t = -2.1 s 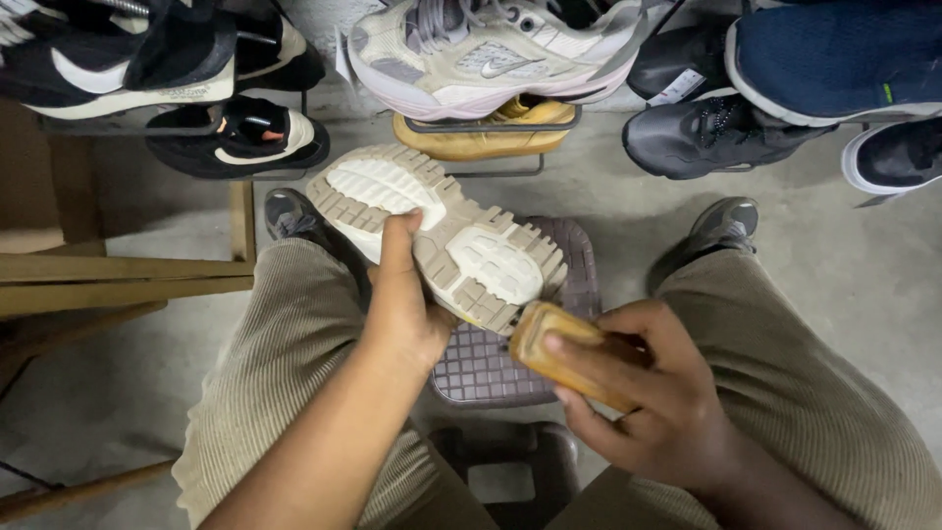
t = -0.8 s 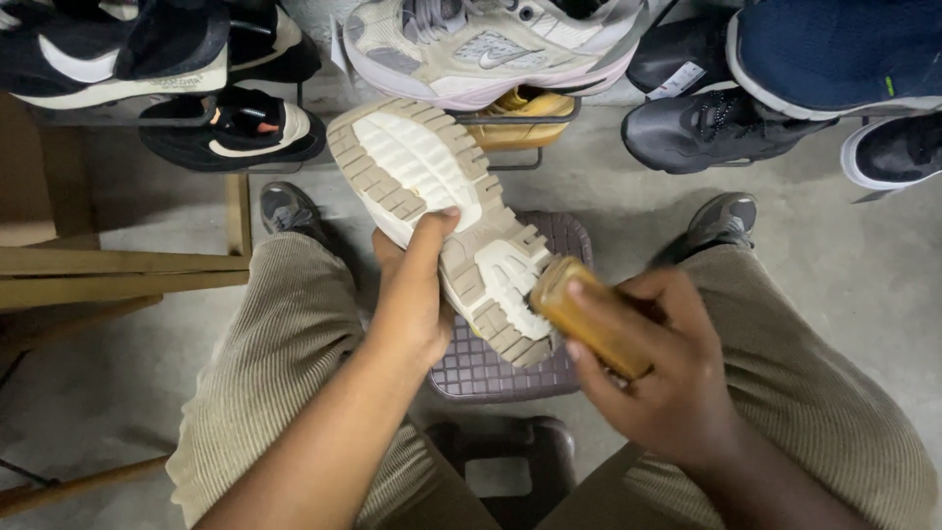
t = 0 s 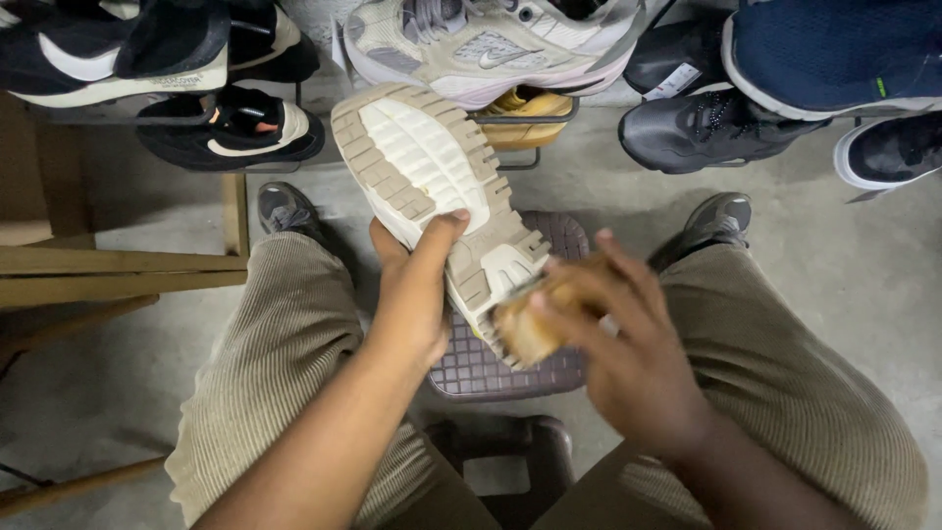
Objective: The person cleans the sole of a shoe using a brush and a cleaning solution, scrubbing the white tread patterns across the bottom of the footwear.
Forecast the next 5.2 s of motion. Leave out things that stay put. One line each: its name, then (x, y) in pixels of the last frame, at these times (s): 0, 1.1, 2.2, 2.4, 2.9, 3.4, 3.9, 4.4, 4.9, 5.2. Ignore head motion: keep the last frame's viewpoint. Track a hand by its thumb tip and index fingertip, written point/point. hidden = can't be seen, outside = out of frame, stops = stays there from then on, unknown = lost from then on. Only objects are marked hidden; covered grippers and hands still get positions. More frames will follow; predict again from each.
beige and white sneaker: (445, 218) (448, 218) (429, 217) (424, 216) (416, 220) (418, 220) (414, 226) (426, 227) (433, 217) (422, 216)
wooden brush with black bristles: (548, 315) (543, 337) (561, 305) (571, 292) (543, 316) (518, 365) (586, 276) (568, 294) (525, 340) (566, 279)
left hand: (456, 218)/(412, 201) (446, 216)/(415, 201) (425, 208)/(392, 194) (424, 205)/(393, 195) (400, 202)/(384, 193) (397, 200)/(378, 200) (396, 198)/(428, 195) (410, 200)/(420, 196) (424, 205)/(396, 203) (424, 204)/(389, 191)
right hand: (594, 312)/(539, 302) (569, 347)/(536, 333) (595, 321)/(553, 291) (599, 314)/(569, 276) (579, 325)/(532, 306) (542, 371)/(503, 371) (602, 291)/(586, 264) (600, 300)/(564, 281) (560, 350)/(505, 345) (609, 303)/(560, 261)

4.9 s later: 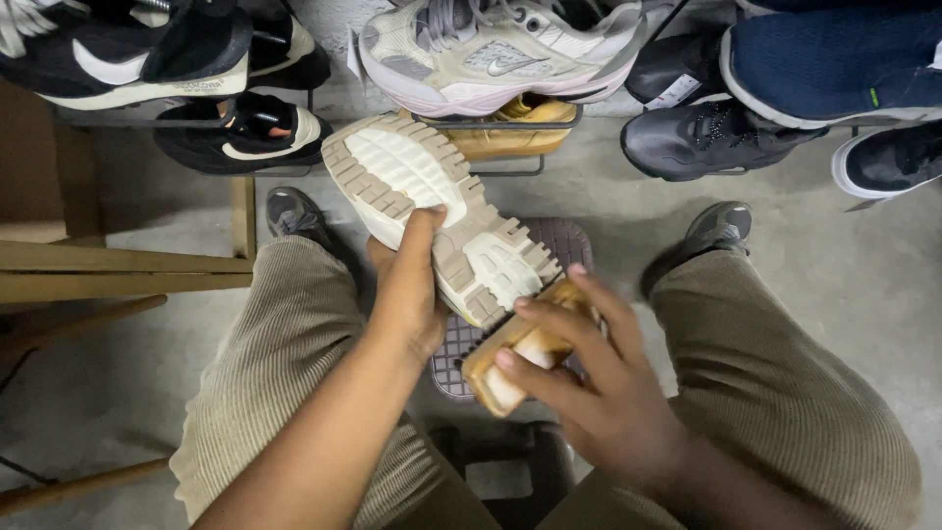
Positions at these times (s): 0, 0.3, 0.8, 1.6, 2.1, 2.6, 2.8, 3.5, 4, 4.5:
beige and white sneaker: (440, 224) (430, 223) (440, 213) (445, 209) (479, 228) (560, 287) (548, 283) (553, 285) (566, 293) (559, 297)
wooden brush with black bristles: (530, 344) (569, 285) (513, 352) (535, 318) (572, 314) (706, 262) (644, 318) (656, 322) (708, 254) (682, 258)
left hand: (433, 212)/(404, 211) (432, 211)/(398, 199) (453, 218)/(402, 203) (459, 223)/(406, 198) (457, 222)/(440, 196) (569, 336)/(521, 229) (572, 347)/(541, 239) (573, 359)/(535, 247) (567, 350)/(523, 242) (564, 350)/(524, 249)
right hand: (564, 354)/(510, 349) (611, 310)/(564, 268) (540, 363)/(495, 348) (568, 331)/(518, 320) (555, 353)/(537, 281) (674, 308)/(707, 239) (577, 424)/(620, 332) (579, 427)/(635, 337) (673, 270)/(722, 215) (610, 288)/(685, 225)

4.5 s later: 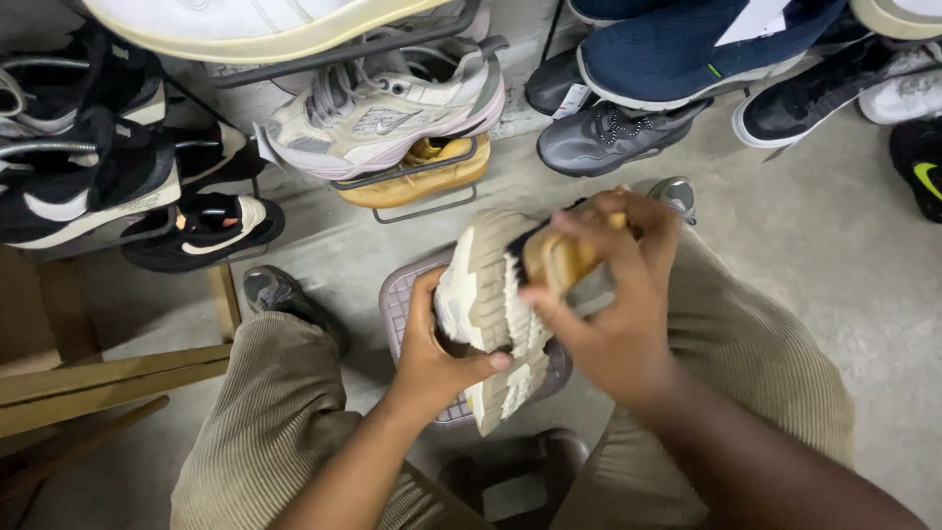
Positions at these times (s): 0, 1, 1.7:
beige and white sneaker: (495, 309) (494, 311) (491, 345)
wooden brush with black bristles: (568, 250) (564, 259) (528, 271)
left hand: (507, 356)/(457, 274) (504, 341)/(461, 276) (426, 289)/(468, 293)
right hand: (519, 291)/(560, 223) (506, 321)/(547, 246) (486, 304)/(507, 247)

